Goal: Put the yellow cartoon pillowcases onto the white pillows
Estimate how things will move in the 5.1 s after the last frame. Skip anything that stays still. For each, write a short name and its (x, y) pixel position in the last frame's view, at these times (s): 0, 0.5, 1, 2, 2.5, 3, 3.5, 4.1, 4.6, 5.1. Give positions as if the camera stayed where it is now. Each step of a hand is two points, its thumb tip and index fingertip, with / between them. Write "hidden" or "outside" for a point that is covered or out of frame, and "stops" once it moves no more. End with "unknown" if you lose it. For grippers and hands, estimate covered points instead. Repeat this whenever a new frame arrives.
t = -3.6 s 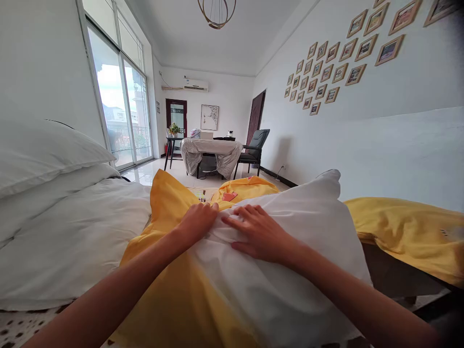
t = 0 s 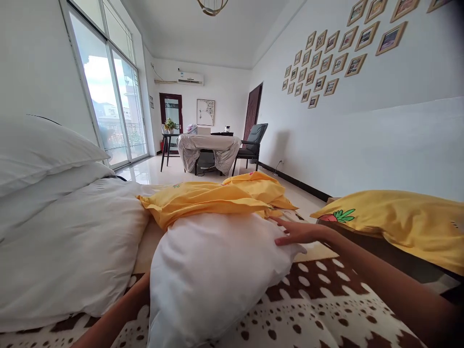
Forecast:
white pillow: (214, 271) (199, 281) (203, 259) (219, 248) stops
yellow cartoon pillowcase: (210, 200) (210, 200) (203, 198) (204, 205) (210, 196) (205, 213) (200, 213) (193, 208) (198, 215) (205, 225)
right hand: (276, 240)/(267, 218) (242, 262)/(235, 231) (238, 225)/(231, 225) (260, 213)/(257, 206) (291, 212)/(287, 215) (250, 209)/(247, 210) (236, 212)/(235, 218) (235, 217)/(235, 225) (222, 234)/(233, 242) (225, 268)/(233, 273)

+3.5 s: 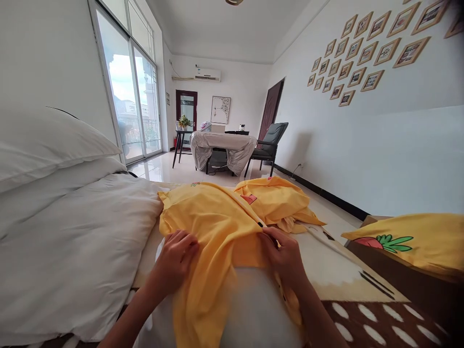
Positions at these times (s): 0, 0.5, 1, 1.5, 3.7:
yellow cartoon pillowcase: (214, 237) (205, 234) (211, 244) (221, 253) (219, 248)
left hand: (198, 244)/(197, 252) (160, 234)/(159, 241) (165, 239)/(159, 256) (177, 232)/(170, 242) (157, 242)/(149, 249)
right hand: (257, 233)/(256, 239) (258, 242)/(256, 251) (239, 260)/(253, 274) (242, 313)/(253, 322) (272, 242)/(280, 251)

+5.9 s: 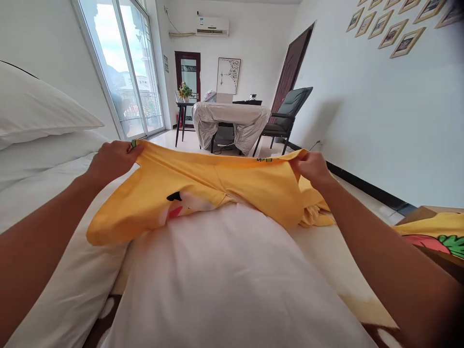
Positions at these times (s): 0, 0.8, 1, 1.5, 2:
white pillow: (228, 280) (223, 319) (218, 320) (239, 318) outside
yellow cartoon pillowcase: (207, 184) (212, 264) stops
left hand: (144, 149)/(129, 165) outside outside/(130, 344) outside/(159, 333) (181, 326)/(213, 286)
right hand: (288, 162)/(291, 166) outside/(319, 305) outside/(281, 296) (337, 345)/outside outside

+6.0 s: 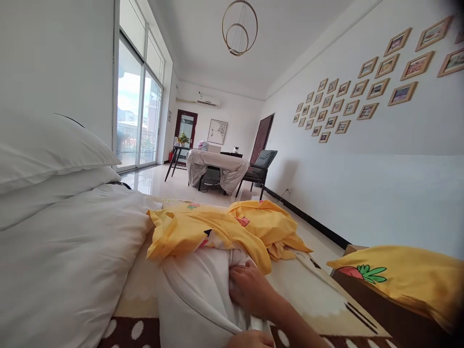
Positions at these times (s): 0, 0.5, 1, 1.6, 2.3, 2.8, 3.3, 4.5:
white pillow: (204, 295) (197, 309) (194, 306) (191, 281) (206, 282) (246, 285) (239, 298) (234, 314)
yellow cartoon pillowcase: (203, 230) (203, 230) (203, 230) (203, 230) (209, 221) (210, 224) hidden (211, 234)
right hand: (231, 289)/(230, 286) (194, 305)/(211, 303) (202, 274)/(210, 279) (183, 296)/(203, 263) (222, 300)/(225, 311) (293, 274)/(278, 275) (251, 248)/(247, 250) (240, 246)/(239, 258)

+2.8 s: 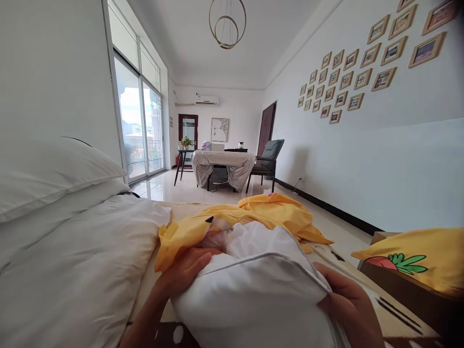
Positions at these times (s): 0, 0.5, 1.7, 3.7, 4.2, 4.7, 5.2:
white pillow: (250, 290) (247, 303) (243, 320) (273, 293) (226, 294) (240, 291) (222, 291)
yellow cartoon pillowcase: (207, 227) hidden (212, 237) (227, 229) (226, 226) (223, 224) (223, 224)
right hand: (299, 276)/(284, 277) (256, 248)/(253, 250) (246, 247)/(246, 259) unknown

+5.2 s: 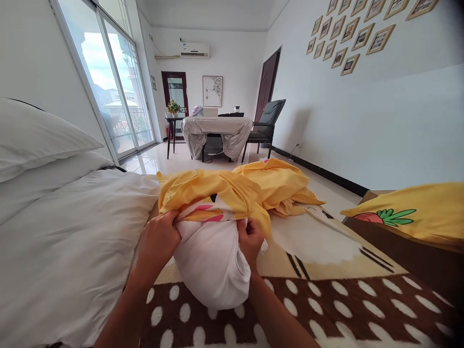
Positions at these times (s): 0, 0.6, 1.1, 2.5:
white pillow: (212, 259) (205, 255) (205, 281) (176, 276)
yellow cartoon pillowcase: (210, 193) (207, 195) (205, 204) (184, 204)
left hand: (172, 225)/(179, 221) (174, 217)/(175, 219) (184, 244)/(189, 239) (177, 223)/(190, 214)
right hand: (241, 215)/(240, 228) (226, 218)/(225, 225) (206, 231)/(205, 239) (189, 284)/(176, 288)

